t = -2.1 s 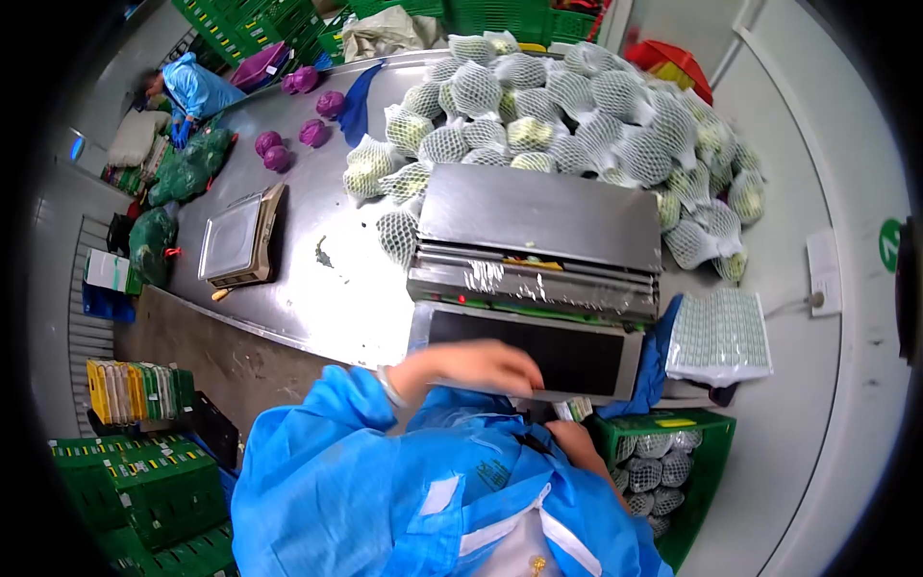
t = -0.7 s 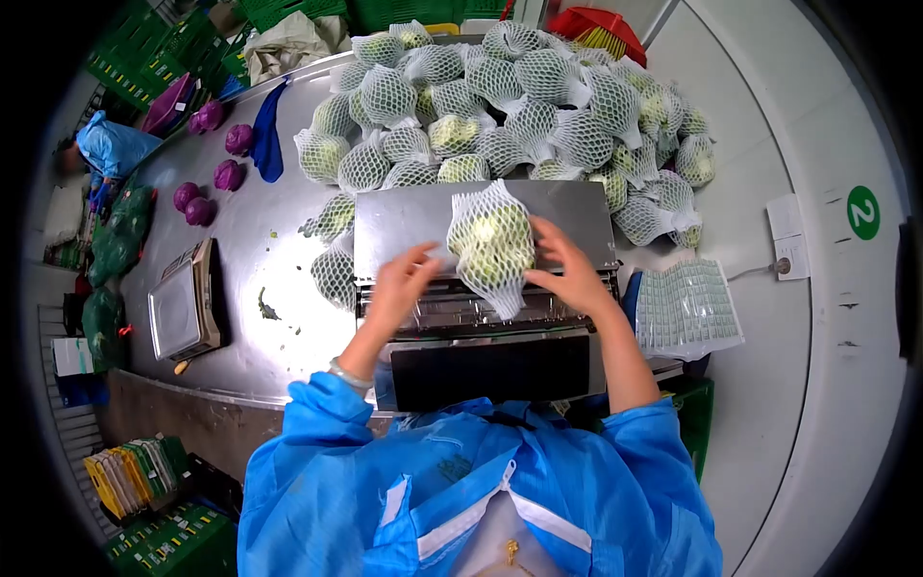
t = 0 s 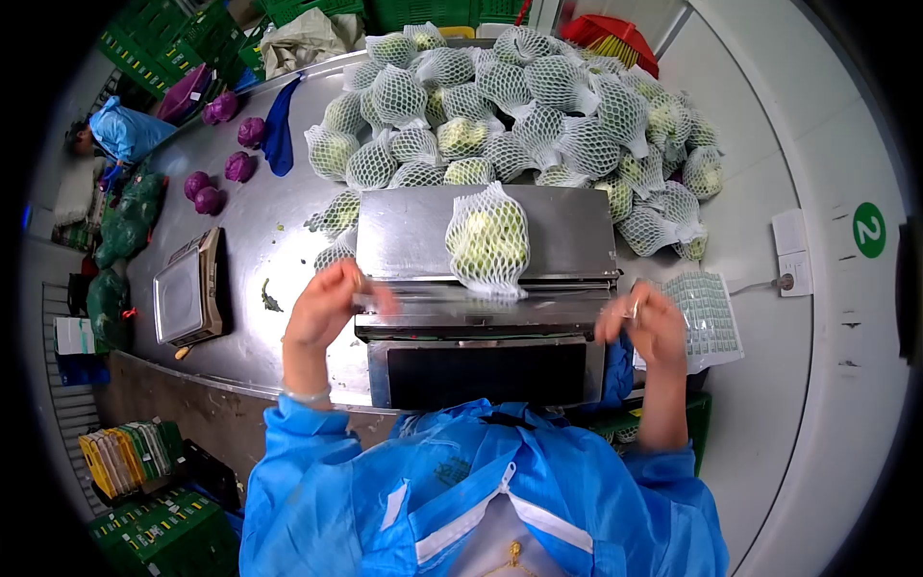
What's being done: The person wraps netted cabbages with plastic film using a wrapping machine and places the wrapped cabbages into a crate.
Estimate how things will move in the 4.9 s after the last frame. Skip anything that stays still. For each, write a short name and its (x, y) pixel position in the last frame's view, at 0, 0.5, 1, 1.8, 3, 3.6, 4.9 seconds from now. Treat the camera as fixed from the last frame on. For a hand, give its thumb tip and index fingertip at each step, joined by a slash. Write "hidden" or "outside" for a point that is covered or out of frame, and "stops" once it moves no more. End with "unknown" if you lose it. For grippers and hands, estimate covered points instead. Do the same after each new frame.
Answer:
cabbage in white foam net: (487, 241) (492, 243) (500, 352) (493, 380) (601, 530) (662, 537) hidden
left hand: (357, 274)/(363, 286) (465, 248)/(463, 211) (472, 320)/(480, 339) (462, 366)/(455, 366) (635, 472)/(626, 487) (669, 525)/(681, 507) (348, 220)/(326, 184)
right hand: (631, 298)/(624, 302) (532, 230)/(535, 230) (541, 375)/(545, 377) (530, 362)/(535, 372) (611, 570)/(642, 524) (659, 541)/(666, 546) (587, 419)/(583, 410)

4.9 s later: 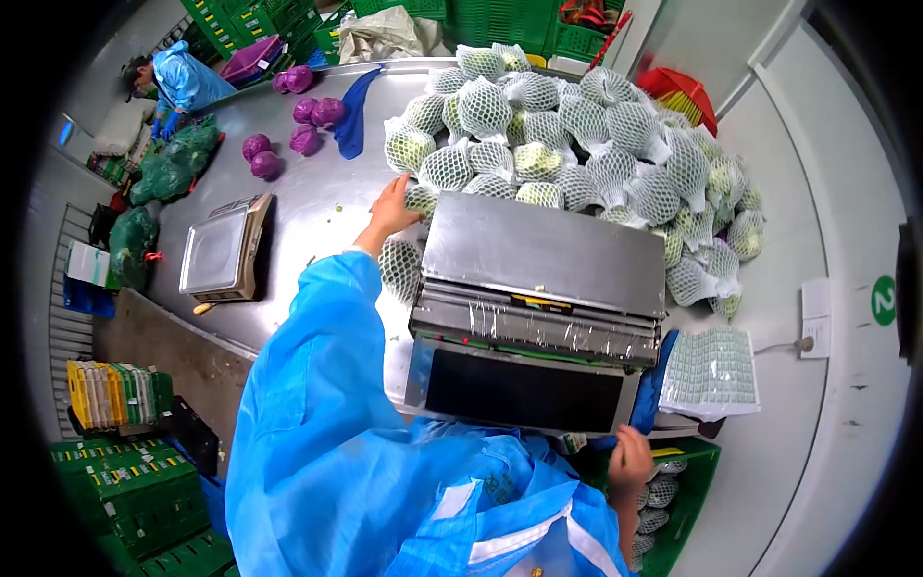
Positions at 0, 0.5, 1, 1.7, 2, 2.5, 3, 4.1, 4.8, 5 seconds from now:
cabbage in white foam net: (418, 201) (394, 168) (576, 257) (621, 266) (621, 266) (593, 267) (547, 391) (509, 504) (619, 545) (653, 547)
clear plastic wrapping film: (534, 325) (534, 325) (534, 325) (545, 333) (580, 255) (549, 313) (536, 353) (539, 324) stops
left hand: (420, 218)/(405, 178) (388, 174)/(380, 164) (543, 246)/(534, 257) (485, 309)/(476, 315) (538, 198)/(539, 207) (570, 301)/(567, 247) (508, 372)/(518, 392) (556, 435)/(540, 445) (646, 501)/(630, 512) (656, 538)/(648, 526)
right hand: (624, 445)/(622, 436) (578, 406)/(575, 395) (569, 284)/(596, 240) (648, 347)/(644, 359) (679, 265)/(672, 269) (609, 278)/(603, 272) (571, 400)/(578, 416) (542, 482)/(530, 476) (619, 574)/(645, 536) (641, 571)/(664, 554)

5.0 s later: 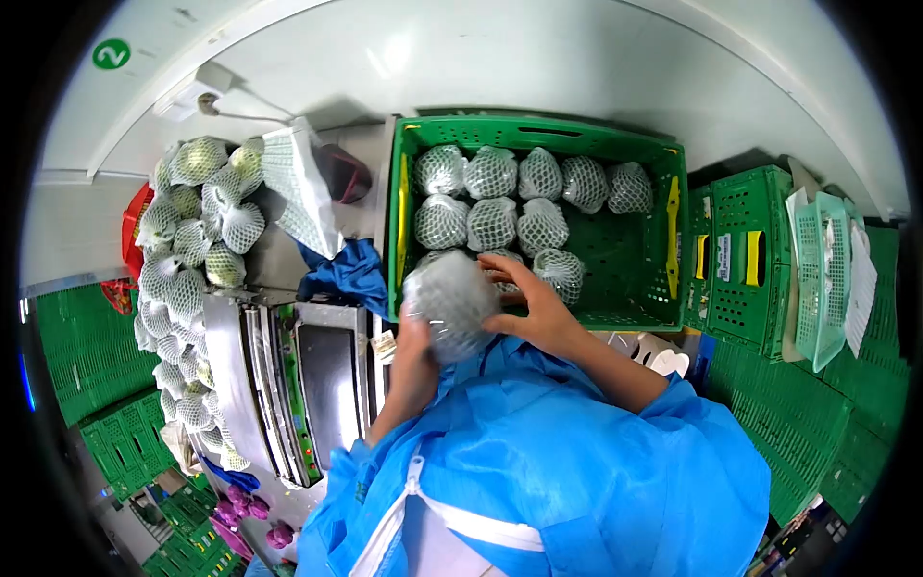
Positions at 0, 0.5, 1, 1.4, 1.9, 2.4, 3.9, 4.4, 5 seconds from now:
cabbage in white foam net: (450, 304) (587, 224) stops
cabbage in white foam net: (288, 477) (288, 477) (288, 477) (288, 476) (206, 482) (205, 418) (218, 411) (277, 438) (324, 408)
clear plastic wrapping film: (295, 385) (295, 385) (295, 385) (295, 385) (295, 385) (295, 385) (265, 403) (276, 413) (287, 392)
left hand: (414, 322)/(436, 294) (515, 285)/(514, 273) (270, 419)/(269, 413) (288, 471)/(294, 482) (230, 480)/(206, 483) (235, 453)/(223, 454) (233, 431)/(209, 412) (270, 451)/(300, 435) (331, 439)/(341, 444)
right hand: (483, 333)/(485, 260) (586, 245)/(601, 205) (525, 219)/(529, 195) (326, 386)/(321, 383) (247, 433)/(233, 430) (226, 373)/(198, 367) (227, 403)/(219, 376) (280, 420)/(298, 411) (310, 359)/(323, 353)

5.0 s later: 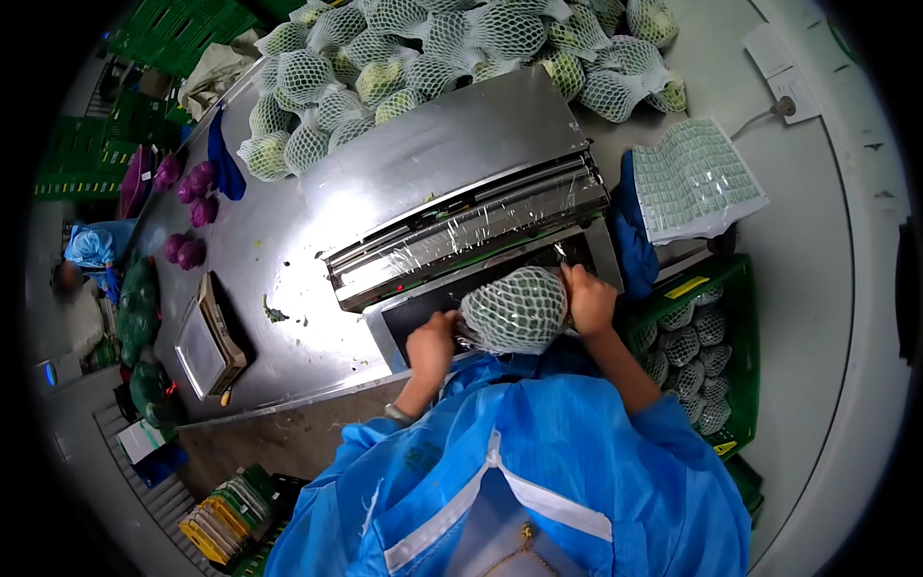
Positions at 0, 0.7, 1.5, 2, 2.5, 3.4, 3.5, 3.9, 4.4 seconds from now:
cabbage in white foam net: (513, 310) (513, 455) (673, 468) (728, 467) (706, 439) hidden hidden hidden hidden
cabbage in white foam net: (307, 147) (307, 147) (307, 147) (307, 147) (307, 147) (307, 147) (306, 143) (310, 146) (364, 132)
left hand: (449, 320)/(446, 332) (543, 377)/(532, 379) (695, 400)/(692, 426) (728, 436)/(726, 435) (691, 422)/(700, 424) (312, 147)/(274, 140) (308, 147)/(271, 140) (314, 139)/(290, 129) (366, 173)/(333, 141)
right hand: (564, 270)/(576, 281) (539, 405)/(541, 406) (677, 492)/(693, 436) (712, 473)/(739, 465) (691, 435)/(713, 427) (637, 354)/(637, 344) (600, 344)/(598, 333) (521, 313)/(513, 296) (396, 190)/(405, 127)

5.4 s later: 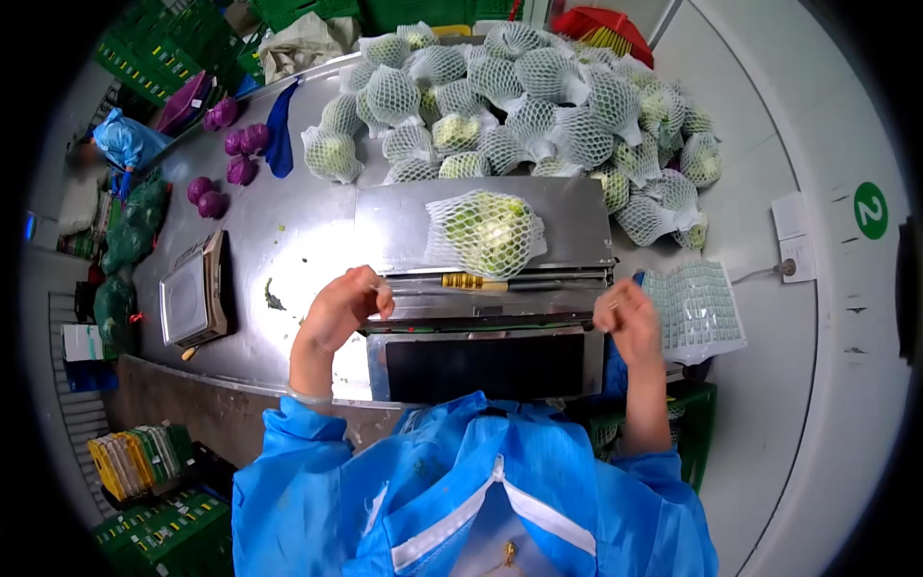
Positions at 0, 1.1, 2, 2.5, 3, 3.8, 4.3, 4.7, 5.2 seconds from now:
cabbage in white foam net: (487, 234) (483, 348) (479, 383) (484, 435) (458, 486) (617, 508) (598, 530) (591, 515) hidden
left hand: (370, 272)/(374, 291) (454, 331)/(463, 326) (409, 356)/(412, 371) (470, 384)/(467, 391) (523, 445)/(517, 453) (615, 528)/(624, 498) (590, 518)/(609, 520) (595, 514)/(605, 515) (567, 395)/(575, 372)
right hand: (615, 290)/(612, 296) (530, 377)/(539, 349) (562, 370)/(565, 381) (499, 395)/(485, 409) (482, 471)/(477, 462) (626, 541)/(642, 525) (600, 538)/(620, 535) (585, 526)/(612, 520) (612, 492)/(627, 480)

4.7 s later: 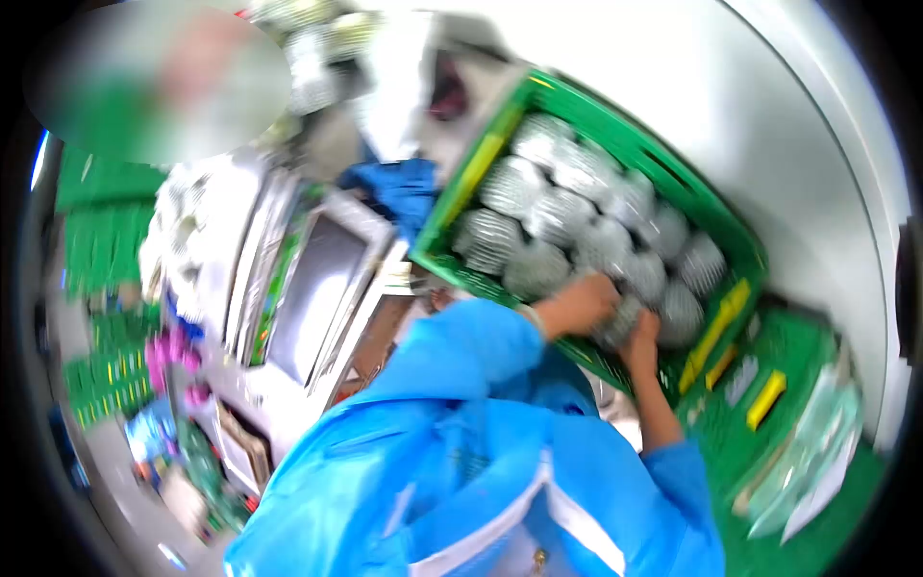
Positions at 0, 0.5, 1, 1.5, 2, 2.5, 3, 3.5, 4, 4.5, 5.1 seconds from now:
cabbage in white foam net: (193, 302) (193, 302) (193, 302) (202, 302) (189, 283) (222, 250) (222, 250) (222, 250) (208, 272) (280, 307) (312, 312)
clear plastic wrapping film: (257, 283) (257, 283) (257, 283) (257, 283) (257, 283) (257, 283) (255, 284) (212, 257) (218, 283) (245, 289) (268, 276)
left hand: (592, 324)/(608, 314) (242, 292)/(240, 272) (199, 335)/(194, 347) (204, 312)/(202, 312) (177, 306)/(177, 294) (194, 300)/(193, 296) (235, 323)/(237, 330) (183, 282)/(189, 279) (195, 297)/(199, 270) (260, 349)/(282, 342) (288, 322)/(286, 329)
right hand: (618, 341)/(639, 308) (502, 297)/(500, 268) (115, 415)/(103, 400) (125, 377)/(115, 369) (149, 362)/(136, 357) (207, 251)/(199, 214) (260, 222)/(269, 217) (190, 217)/(196, 211) (197, 253)/(212, 247) (273, 294)/(294, 294) (310, 274)/(313, 273)

